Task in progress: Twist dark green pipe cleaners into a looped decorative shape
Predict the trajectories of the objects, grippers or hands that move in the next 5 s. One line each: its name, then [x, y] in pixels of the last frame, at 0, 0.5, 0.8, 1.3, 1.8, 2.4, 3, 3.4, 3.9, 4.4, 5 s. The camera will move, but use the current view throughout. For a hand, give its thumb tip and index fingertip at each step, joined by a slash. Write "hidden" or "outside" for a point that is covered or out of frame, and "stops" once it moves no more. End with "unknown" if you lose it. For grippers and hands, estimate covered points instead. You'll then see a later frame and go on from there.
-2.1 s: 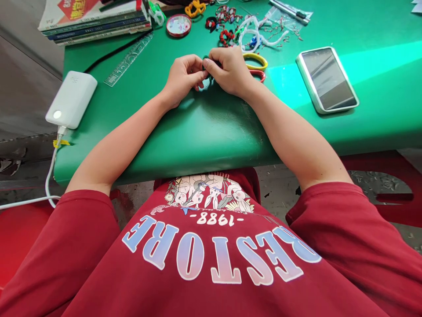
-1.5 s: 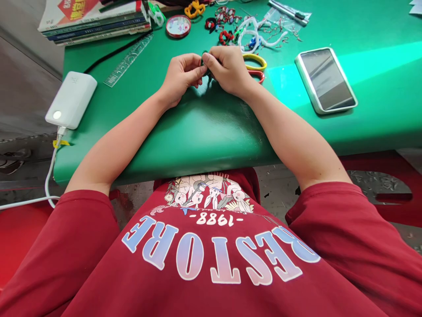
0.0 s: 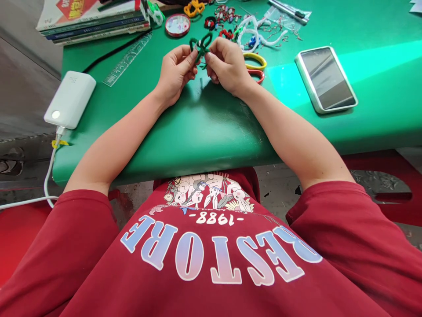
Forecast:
left hand: [204, 45]/[189, 60] [212, 45]/[188, 62] [214, 45]/[187, 61] [213, 50]/[192, 64] [211, 45]/[195, 63] [198, 54]/[194, 59] [201, 56]/[196, 59] [201, 57]/[194, 63] [200, 49]/[192, 61] [201, 46]/[192, 61] [212, 51]/[191, 63]
right hand: [209, 58]/[208, 57] [206, 51]/[211, 57] [206, 51]/[209, 55] [205, 54]/[213, 53] [207, 69]/[210, 56] [217, 67]/[211, 45] [208, 67]/[217, 46] [203, 67]/[212, 48] [219, 63]/[211, 59] [212, 64]/[210, 74] [212, 70]/[210, 72]

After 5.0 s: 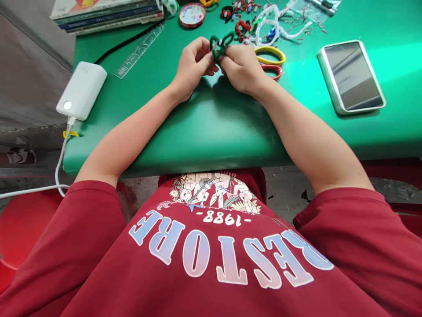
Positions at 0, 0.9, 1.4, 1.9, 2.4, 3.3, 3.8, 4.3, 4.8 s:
left hand: [228, 43]/[204, 57] [222, 33]/[204, 51] [215, 39]/[205, 55] [211, 42]/[212, 48] [210, 47]/[208, 51] [209, 37]/[208, 53] [211, 41]/[208, 55] [222, 46]/[207, 58] [221, 44]/[202, 58]
right hand: [227, 64]/[225, 66] [220, 54]/[220, 60] [230, 55]/[230, 51] [226, 56]/[226, 61] [216, 53]/[228, 62] [231, 64]/[213, 43] [232, 60]/[216, 36] [230, 66]/[223, 42] [228, 63]/[223, 53]

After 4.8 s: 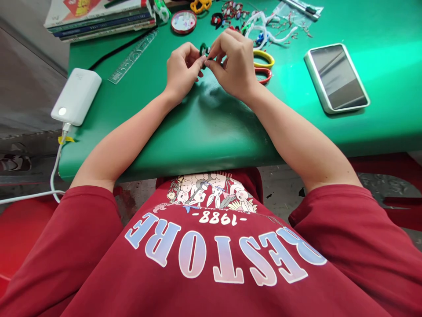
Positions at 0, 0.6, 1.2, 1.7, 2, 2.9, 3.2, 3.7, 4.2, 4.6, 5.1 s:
dark green looped pipe cleaner: [205, 51] [203, 52] [207, 42] [209, 43] [208, 43] [208, 50] [209, 50] [209, 51] [210, 52] [211, 56] [214, 62]
left hand: [211, 49]/[194, 62] [204, 55]/[191, 61] [199, 47]/[192, 54] [190, 49]/[192, 56] [197, 46]/[191, 56] [199, 50]/[191, 57] [199, 50]/[193, 57] [199, 49]/[197, 57] [203, 55]/[194, 60] [202, 59]/[200, 61] [205, 66]/[204, 65]
right hand: [219, 67]/[214, 58] [216, 65]/[213, 60] [220, 29]/[234, 30] [209, 58]/[209, 51] [218, 64]/[212, 58] [205, 47]/[216, 47] [210, 47]/[220, 45] [213, 46]/[222, 45] [211, 47]/[219, 47] [217, 53]/[219, 51] [218, 58]/[215, 53]

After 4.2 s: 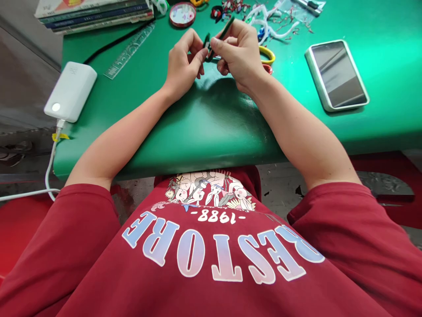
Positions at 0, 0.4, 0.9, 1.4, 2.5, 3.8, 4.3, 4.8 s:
dark green looped pipe cleaner: [210, 47] [211, 51] [213, 57] [215, 61] [217, 63] [210, 50] [210, 50] [206, 47]
left hand: [202, 49]/[193, 55] [201, 54]/[199, 56] [204, 61]/[204, 61] [208, 61]/[197, 64] [203, 71]/[197, 64] [200, 57]/[191, 57] [197, 53]/[195, 54] [196, 45]/[187, 50]
right hand: [210, 41]/[219, 41] [217, 48]/[219, 45] [218, 53]/[215, 48] [213, 55]/[213, 52] [217, 60]/[213, 54] [210, 60]/[216, 53] [211, 50]/[217, 44] [218, 64]/[201, 52]

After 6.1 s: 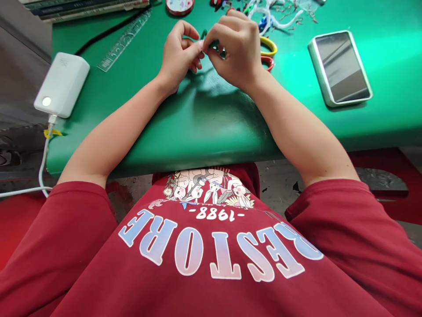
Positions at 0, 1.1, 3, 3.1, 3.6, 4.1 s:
dark green looped pipe cleaner: [205, 40] [208, 35] [202, 35] [201, 32] [202, 37] [203, 35]
left hand: [198, 42]/[186, 38] [204, 38]/[190, 37] [175, 24]/[199, 46] [198, 33]/[200, 37] [207, 23]/[196, 42] [219, 15]/[199, 35]

